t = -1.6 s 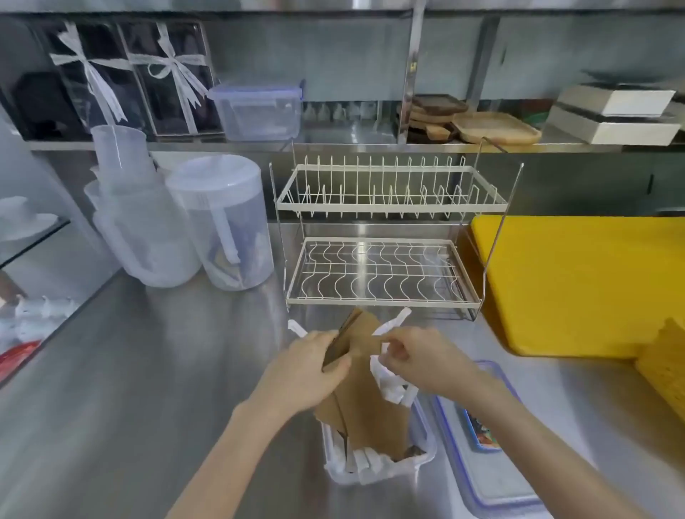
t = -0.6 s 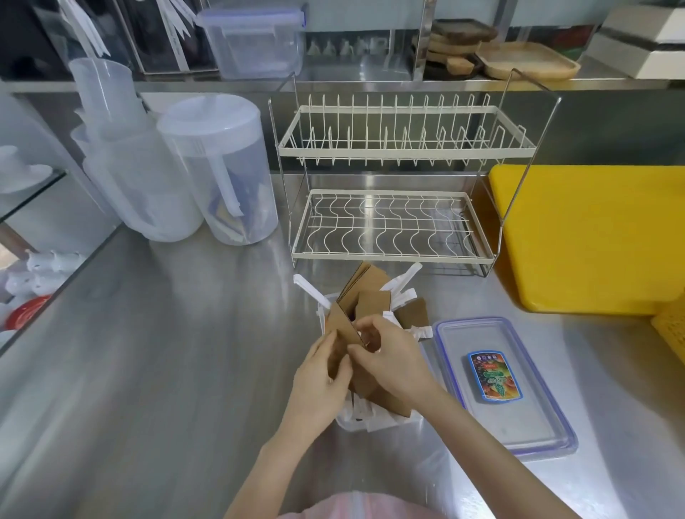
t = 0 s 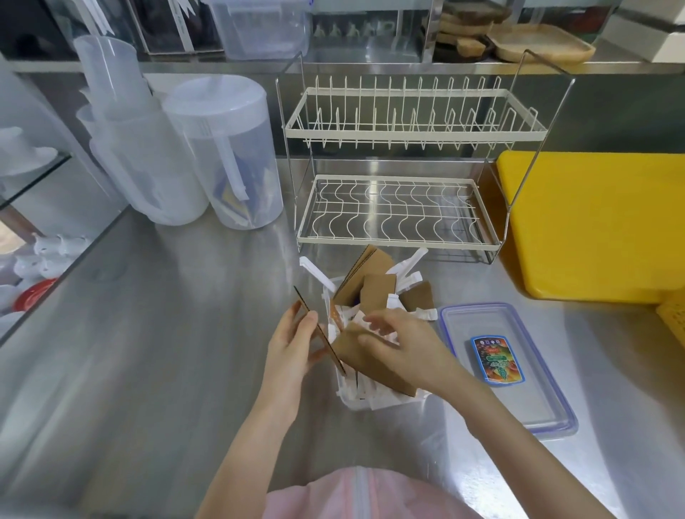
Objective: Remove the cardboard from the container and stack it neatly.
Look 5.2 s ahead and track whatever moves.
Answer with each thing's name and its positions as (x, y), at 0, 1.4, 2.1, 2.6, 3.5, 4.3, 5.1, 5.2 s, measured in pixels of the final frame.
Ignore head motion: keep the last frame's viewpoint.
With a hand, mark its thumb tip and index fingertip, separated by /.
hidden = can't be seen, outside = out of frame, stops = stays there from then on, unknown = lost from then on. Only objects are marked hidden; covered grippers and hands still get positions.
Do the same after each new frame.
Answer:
stack of brown cardboard sleeves: (321, 332) (333, 342) (321, 311) (354, 321) (350, 326) (330, 300) (295, 311) (292, 308)
brown cardboard sleeve: (377, 293) (374, 293) (374, 273) (370, 300) hidden hidden hidden hidden
brown cardboard sleeve: (417, 296) (417, 296) (417, 296) (420, 289) (425, 277) (336, 301) hidden hidden
left hand: (316, 312)/(310, 296) (332, 316)/(342, 300) (331, 286)/(331, 261) (382, 321)/(361, 270) (353, 300)/(359, 277) (326, 276)/(340, 276) (285, 285)/(301, 280) (283, 283)/(298, 277)
right hand: (358, 331)/(356, 314) (384, 268)/(386, 259) (397, 243)/(396, 244) (364, 265)/(347, 289) (448, 266)/(449, 256) (348, 340)/(341, 316) (378, 258)/(369, 250) (380, 243)/(373, 234)

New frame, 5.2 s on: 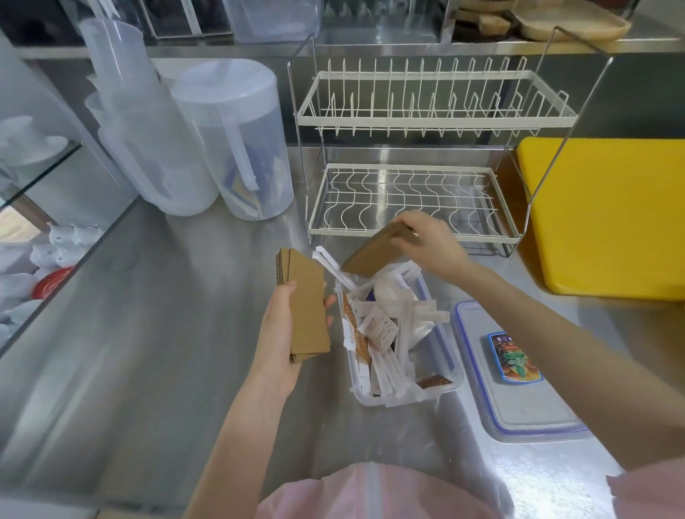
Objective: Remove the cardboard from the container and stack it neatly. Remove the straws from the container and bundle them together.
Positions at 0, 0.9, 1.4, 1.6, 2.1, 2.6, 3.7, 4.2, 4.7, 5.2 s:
stack of brown cardboard sleeves: (305, 304) (362, 328) (356, 337) (356, 351) (337, 344) (324, 327) (321, 339) stops
brown cardboard sleeve: (376, 250) (369, 329) hidden hidden hidden hidden hidden hidden hidden hidden
bundle of paper-wrapped straws: (390, 358) (390, 358) (390, 358) (390, 358) (390, 358) (390, 358) (387, 357) (373, 350) (388, 354) (388, 354)
white and blue tissue pack: (391, 289) (391, 289) (391, 289) (391, 289) (391, 289) (391, 289) (391, 289) (391, 289) (387, 301) (402, 298)
left hand: (296, 278)/(311, 272) (377, 321)/(381, 307) (383, 322)/(387, 299) (380, 321)/(385, 307) (352, 314)/(363, 309) (338, 301)/(349, 289) (331, 308)/(331, 283) (333, 311)/(332, 287) stops
right hand: (395, 237)/(388, 227) (355, 280)/(341, 253) (344, 284)/(334, 280) (352, 281)/(332, 280) (426, 268)/(432, 265) (411, 256)/(416, 256) (413, 303)/(400, 287) (376, 340)/(379, 351) (389, 320)/(400, 290) (401, 319)/(410, 291)

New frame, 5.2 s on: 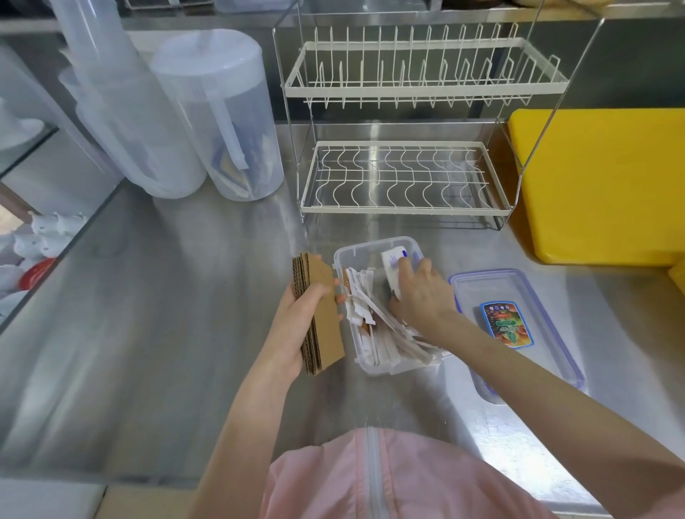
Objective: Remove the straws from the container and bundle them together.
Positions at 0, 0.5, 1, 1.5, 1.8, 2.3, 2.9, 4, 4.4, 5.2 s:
stack of brown cardboard sleeves: (319, 314) (331, 314) (335, 315) (335, 315) (342, 302) (386, 254) (429, 239) (425, 257) (415, 273) (415, 273)
bundle of paper-wrapped straws: (377, 321) (377, 321) (377, 321) (377, 321) (377, 321) (377, 321) (377, 321) (377, 321) (381, 312) (371, 296)
white and blue tissue pack: (396, 270) (398, 267) (393, 278) (395, 285) (394, 282) (404, 274) stops
left hand: (329, 284)/(328, 261) (340, 283)/(340, 268) (342, 284)/(344, 273) (340, 283)/(339, 268) (346, 276)/(336, 247) (375, 244)/(372, 241) (406, 242)/(384, 232) (396, 253)/(398, 258) (361, 274)/(344, 260) (346, 319)/(355, 334)
right hand: (396, 292)/(403, 264) (400, 292)/(405, 262) (406, 283)/(410, 265) (404, 282)/(402, 262) (400, 285)/(396, 272) (394, 274)/(383, 258) (426, 267)/(426, 247) (403, 307)/(404, 272) (404, 312)/(418, 315) (391, 329)/(396, 334)

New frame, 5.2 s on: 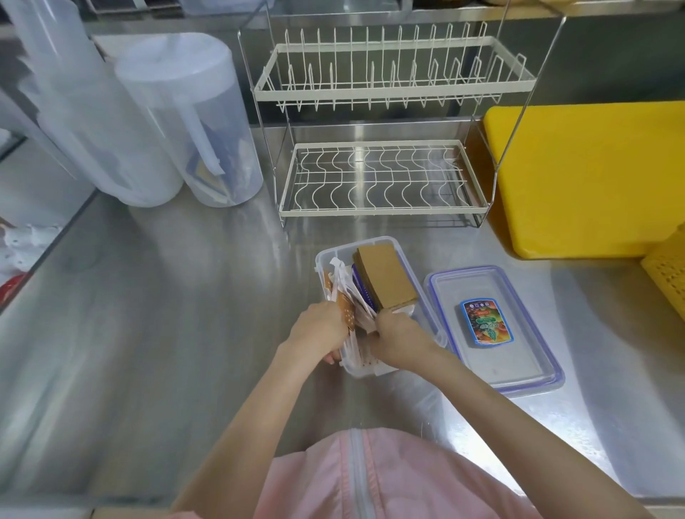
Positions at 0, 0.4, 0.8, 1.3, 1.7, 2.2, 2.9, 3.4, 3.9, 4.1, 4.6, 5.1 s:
bundle of paper-wrapped straws: (351, 300) (354, 294) (351, 286) (365, 281) (379, 254) (385, 256) (392, 263) (340, 276) (275, 309) (282, 320) (285, 325) (295, 325)
small paper packets: hidden hidden (385, 352) (385, 352) (385, 352) hidden hidden hidden hidden hidden hidden (394, 311)
left hand: (326, 324)/(335, 339) (321, 313)/(327, 334) (318, 296)/(326, 323) (326, 306)/(327, 311) (339, 288)/(354, 296) (384, 324)/(385, 309) (391, 322)/(386, 329) (348, 255)/(361, 265) (278, 263)/(275, 279) (285, 275)/(284, 292) (291, 283)/(289, 297) (302, 283)/(302, 296)
right hand: (372, 332)/(378, 337) (381, 328)/(388, 333) (390, 314)/(394, 320) (394, 306)/(388, 312) (398, 288)/(392, 304) (386, 292)/(380, 290) (392, 289)/(381, 283) (356, 305)/(340, 302) (355, 311)/(354, 295) (341, 315)/(339, 296) (355, 297)/(349, 300) (413, 307)/(408, 304)

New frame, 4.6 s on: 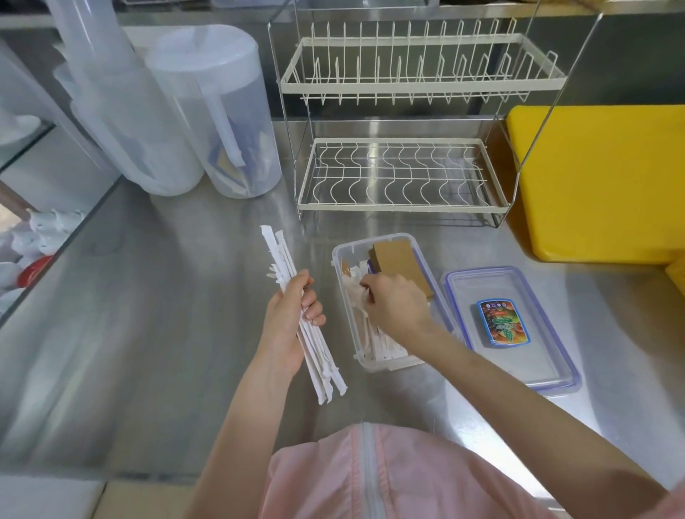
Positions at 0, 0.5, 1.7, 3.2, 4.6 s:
bundle of paper-wrapped straws: (303, 315) (313, 315) (302, 317) (332, 334) (329, 336)
small paper packets: hidden (411, 306) (405, 342) (401, 350) (421, 329)
left hand: (310, 274)/(309, 287) (322, 274)/(322, 287) (313, 277)/(311, 289) (347, 319)/(341, 322) (350, 313)/(340, 319)
right hand: (372, 291)/(366, 294) (430, 303)/(424, 301) (350, 274)/(358, 281) (402, 314)/(401, 318) (418, 294)/(422, 287)

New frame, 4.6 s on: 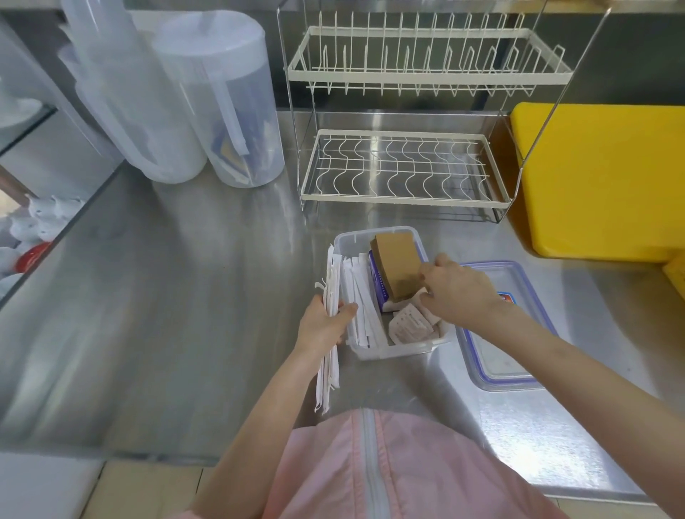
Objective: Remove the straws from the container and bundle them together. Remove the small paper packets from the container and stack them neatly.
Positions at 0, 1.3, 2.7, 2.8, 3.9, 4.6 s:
bundle of paper-wrapped straws: (330, 324) (367, 262) (361, 296) (358, 295) (356, 287) (356, 287)
small paper packets: (413, 324) (413, 324) (413, 324) (413, 324) (430, 312) (438, 313)
left hand: (352, 302)/(341, 307) (389, 256)/(380, 276) (348, 301)/(347, 287) (347, 302)/(350, 287) (414, 328)/(418, 310) (426, 338)/(429, 318)
right hand: (419, 284)/(423, 278) (349, 212)/(337, 205) (376, 314)/(377, 328) (372, 315)/(373, 325) (436, 301)/(428, 287) (448, 302)/(428, 289)

